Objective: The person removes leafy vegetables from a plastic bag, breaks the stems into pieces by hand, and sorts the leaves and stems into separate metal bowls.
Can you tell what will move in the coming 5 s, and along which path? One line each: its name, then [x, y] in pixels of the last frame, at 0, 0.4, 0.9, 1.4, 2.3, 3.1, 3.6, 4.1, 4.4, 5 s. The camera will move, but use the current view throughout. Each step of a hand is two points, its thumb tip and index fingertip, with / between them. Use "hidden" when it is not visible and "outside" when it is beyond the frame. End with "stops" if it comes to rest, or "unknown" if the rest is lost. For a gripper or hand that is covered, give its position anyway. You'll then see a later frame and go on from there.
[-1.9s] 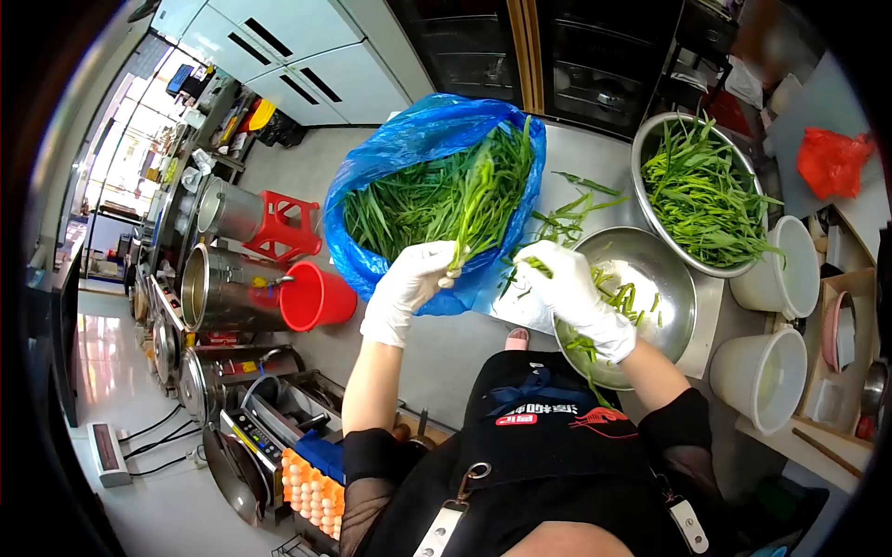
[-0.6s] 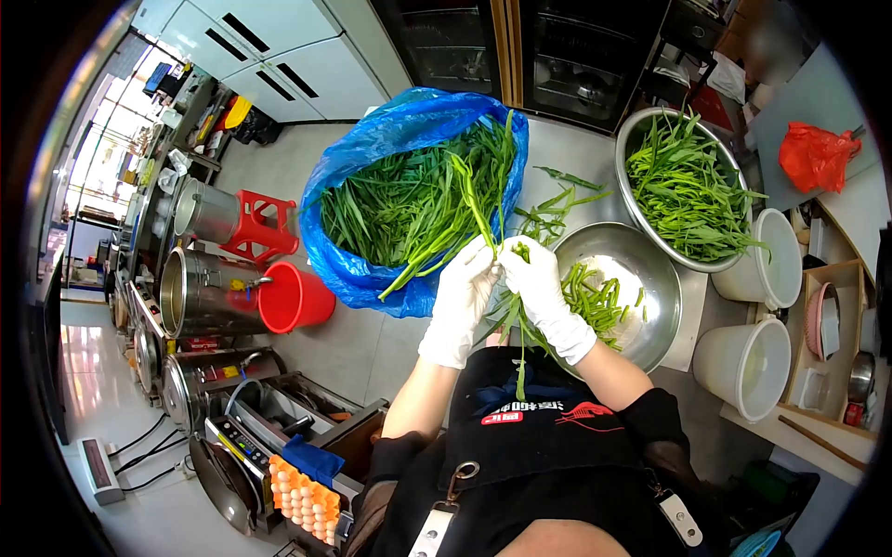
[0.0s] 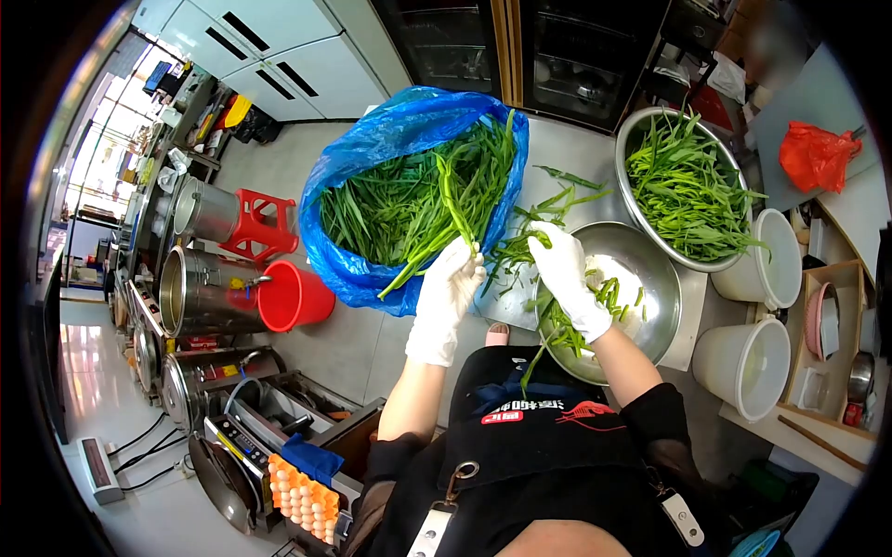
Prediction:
bunch of green leafy shoots: [549, 295] [547, 294] [525, 251] [500, 290] [510, 255] [501, 283] [541, 245] [548, 223] [551, 267] [537, 239]
leafy water spinach stalk: [454, 209] [473, 212] [502, 223] [466, 220] [427, 233] [425, 232] [456, 243] [477, 274] [478, 253] [480, 278]
left hand: [463, 251]/[468, 237] [472, 258]/[478, 242] [470, 258]/[473, 242] [457, 267]/[459, 255] [431, 279]/[440, 269] [431, 275]/[437, 266] [410, 298]/[408, 285] [415, 302]/[417, 288] [432, 294]/[435, 283] [457, 295]/[467, 273]
right hand: [534, 235]/[533, 223] [499, 269]/[477, 247] [487, 276]/[485, 263] [477, 246]/[471, 242] [453, 286]/[433, 265] [495, 239]/[491, 244] [532, 215]/[530, 207] [522, 256]/[507, 238] [528, 228]/[524, 222] [480, 291]/[469, 273]

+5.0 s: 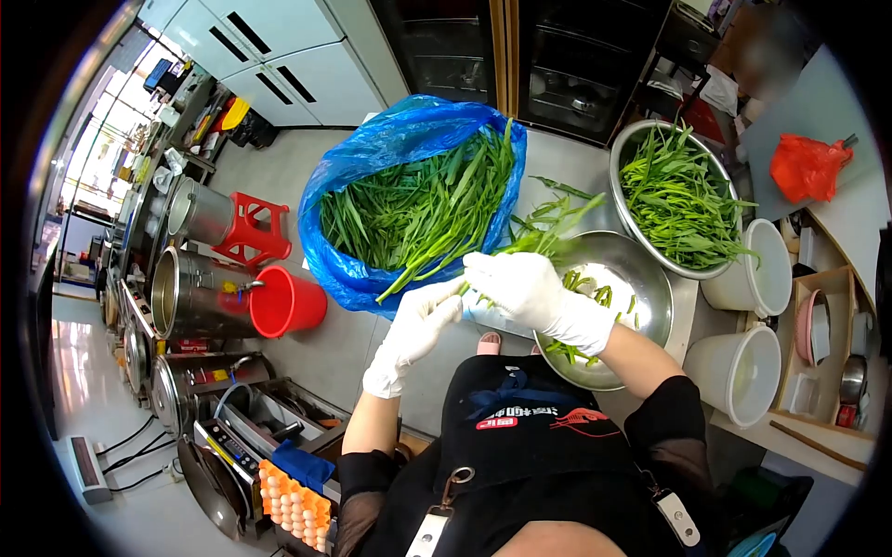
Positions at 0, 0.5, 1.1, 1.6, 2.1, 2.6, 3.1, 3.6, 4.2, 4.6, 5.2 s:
bunch of green leafy shoots: [537, 244] [569, 333] [670, 315] [610, 318] [555, 338] [508, 268] [482, 335] [557, 282] [536, 260] [534, 243] [524, 229]
leafy water spinach stalk: [481, 281] [552, 304] hidden hidden hidden hidden hidden hidden hidden hidden hidden
leafy water spinach stalk: [421, 259] [421, 259] [433, 249] [404, 217] [400, 231] [416, 238] [420, 235] [446, 268] [461, 273] [464, 274] [463, 264]
left hand: [458, 298]/[468, 277] [542, 313]/[558, 299] [400, 278]/[396, 272] [377, 257]/[382, 266] [390, 281]/[398, 287] [410, 292]/[416, 289] [429, 293]/[429, 288] [399, 315]/[399, 308] [399, 313]/[405, 301] [406, 306]/[410, 296] [438, 304]/[449, 281]
right hand: [481, 293]/[471, 276] [575, 297]/[570, 283] [709, 265]/[705, 259] [629, 237]/[620, 243] [505, 285]/[503, 275] [442, 303]/[416, 280] [440, 282]/[445, 283] [559, 210]/[551, 211] [509, 271]/[494, 254] [504, 273]/[494, 257] [489, 268]/[483, 256]

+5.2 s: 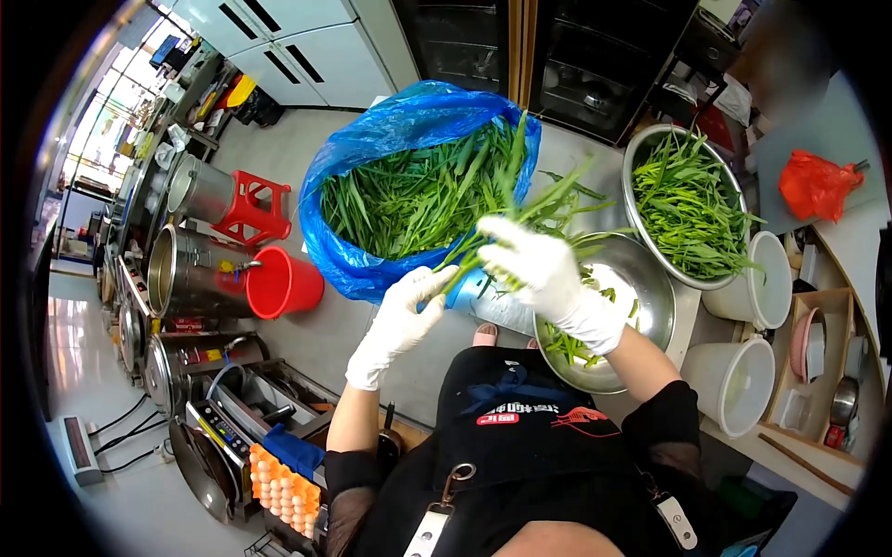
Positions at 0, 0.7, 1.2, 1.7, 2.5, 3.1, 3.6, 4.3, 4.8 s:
bunch of green leafy shoots: [537, 230] [604, 307] [688, 295] [609, 303] [541, 295] [520, 255] [600, 299] [663, 323] [618, 322]
leafy water spinach stalk: [471, 262] [517, 313] hidden hidden hidden hidden hidden hidden hidden
thin water spinach stalk: [460, 250] [460, 250] [471, 240] [446, 242] [443, 278] [463, 256] [510, 296] hidden hidden
left hand: [442, 300]/[454, 277] [507, 314]/[526, 307] [438, 274]/[433, 265] [392, 281]/[391, 269] [387, 315]/[390, 302] [431, 300]/[433, 291] [506, 306]/[516, 290] [412, 250]/[403, 244] [406, 191]/[408, 196]
right hand: [497, 267]/[492, 254] [647, 244]/[634, 238] [751, 262]/[741, 250] [600, 239]/[599, 235] [474, 283]/[470, 269] [447, 300]/[437, 288] [631, 233]/[625, 225] [716, 259]/[712, 254] [618, 257]/[615, 248]

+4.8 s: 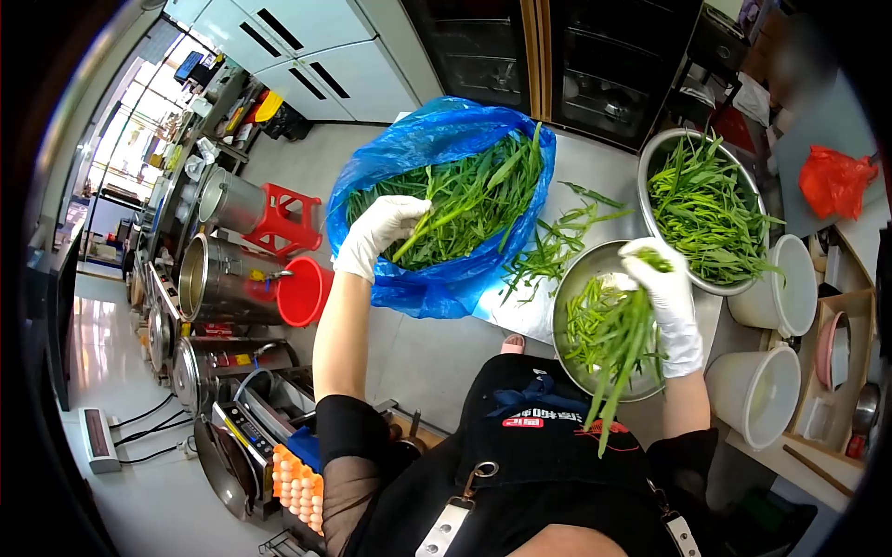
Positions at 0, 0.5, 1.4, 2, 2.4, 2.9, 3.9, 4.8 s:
bunch of green leafy shoots: [627, 327] [527, 274] [545, 271] [557, 289] [569, 301] [555, 270] [570, 292] [576, 294]
leafy water spinach stalk: [435, 223] [446, 245] [447, 238] [410, 229] [375, 202] [432, 221] [479, 251] [490, 261]
left hand: [425, 204]/[428, 209] [427, 225]/[435, 235] [406, 261]/[404, 251] [368, 280]/[364, 264] [345, 277]/[361, 272] [374, 289]/[386, 282] [432, 290]/[438, 283] [452, 286]/[463, 290]
right hand: [626, 262]/[623, 253] [474, 239]/[466, 226] [516, 209]/[515, 191] [522, 238]/[523, 227] [534, 238]/[536, 228] [512, 213]/[503, 194] [524, 245]/[520, 229] [558, 229]/[552, 229]

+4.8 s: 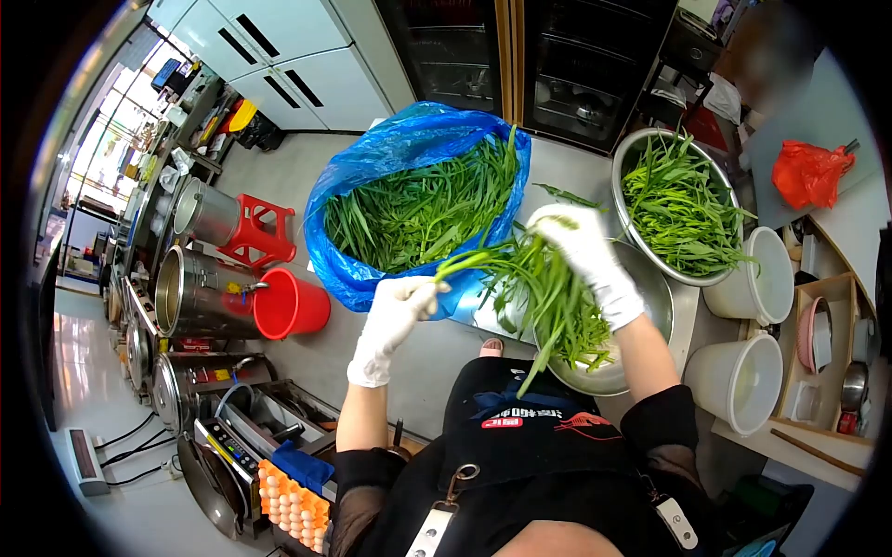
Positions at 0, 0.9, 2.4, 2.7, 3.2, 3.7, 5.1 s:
bunch of green leafy shoots: [557, 290] [577, 307] [684, 212] [678, 215] hidden hidden hidden
leafy water spinach stalk: [471, 260] [524, 301] hidden hidden hidden hidden hidden
left hand: [434, 287]/[445, 291] [509, 304]/[517, 306] [571, 331]/[574, 311] [554, 331]/[557, 310] [437, 293]/[436, 272] [406, 260]/[399, 260] [387, 235]/[390, 222]
right hand: [538, 227]/[531, 227] [527, 316]/[530, 297] [642, 201]/[646, 190] [670, 211]/[680, 166] [694, 195]/[699, 175] [521, 262]/[517, 247] [533, 291]/[530, 279]

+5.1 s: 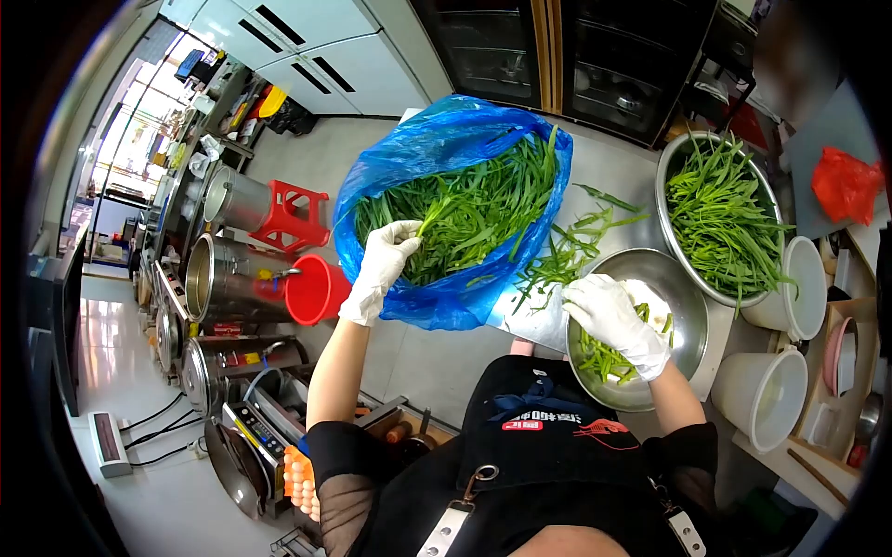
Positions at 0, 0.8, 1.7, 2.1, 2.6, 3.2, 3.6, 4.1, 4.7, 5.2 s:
slender water spinach sprig: [435, 214] [461, 218] [485, 224] [490, 221] [493, 234] [487, 252] [561, 282] [722, 312] [575, 290] hidden
left hand: [419, 241]/[422, 227] [424, 237]/[428, 225] [454, 244]/[453, 230] [458, 243]/[457, 239] [462, 247]/[463, 242] [487, 258]/[484, 261] [532, 275]/[538, 271] [571, 294]/[571, 285] [416, 203]/[411, 195] [382, 172]/[358, 179]
right hand: [568, 308]/[567, 295] [499, 217]/[502, 213] [523, 227]/[524, 221] [521, 232]/[521, 225] [553, 212]/[544, 217] [503, 269]/[484, 246] [566, 240]/[560, 233] [737, 281]/[731, 268] [542, 248]/[534, 253] [438, 120]/[455, 112]

